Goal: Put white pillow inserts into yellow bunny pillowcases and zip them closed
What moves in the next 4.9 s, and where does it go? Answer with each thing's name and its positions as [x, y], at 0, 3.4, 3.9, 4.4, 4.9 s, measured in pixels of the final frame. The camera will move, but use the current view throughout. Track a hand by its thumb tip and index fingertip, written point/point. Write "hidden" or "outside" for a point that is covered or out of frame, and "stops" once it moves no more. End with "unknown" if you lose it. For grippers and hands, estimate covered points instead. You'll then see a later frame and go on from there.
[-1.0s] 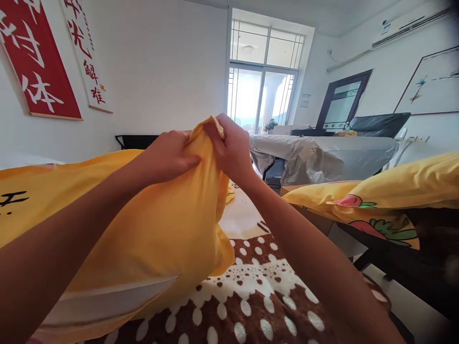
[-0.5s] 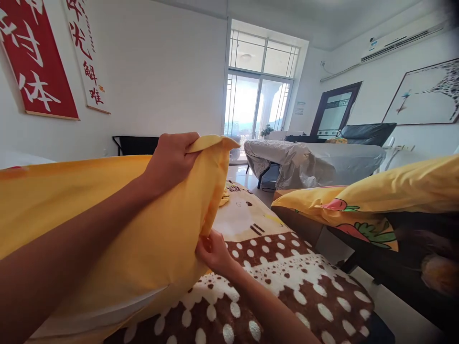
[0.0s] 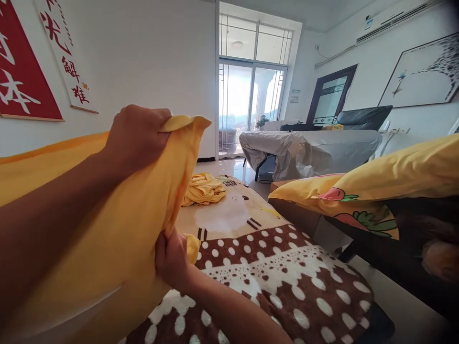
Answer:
pillow in yellow bunny pillowcase: [90, 244] [56, 271] [82, 266] [90, 252] [95, 254]
right hand: [161, 232]/[157, 235] [197, 219]/[202, 220] [203, 225]/[202, 226] [197, 226]/[200, 232] [217, 229]/[217, 229]

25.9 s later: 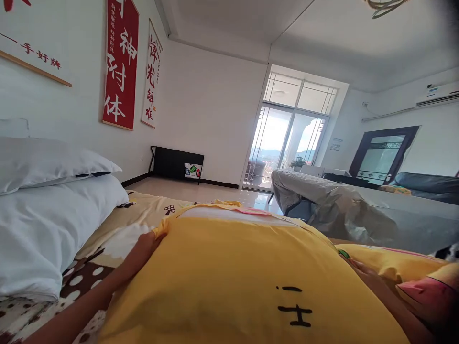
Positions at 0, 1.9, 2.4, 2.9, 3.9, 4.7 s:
pillow in yellow bunny pillowcase: [240, 282] hidden [158, 287] [186, 274] [186, 270] [176, 273]

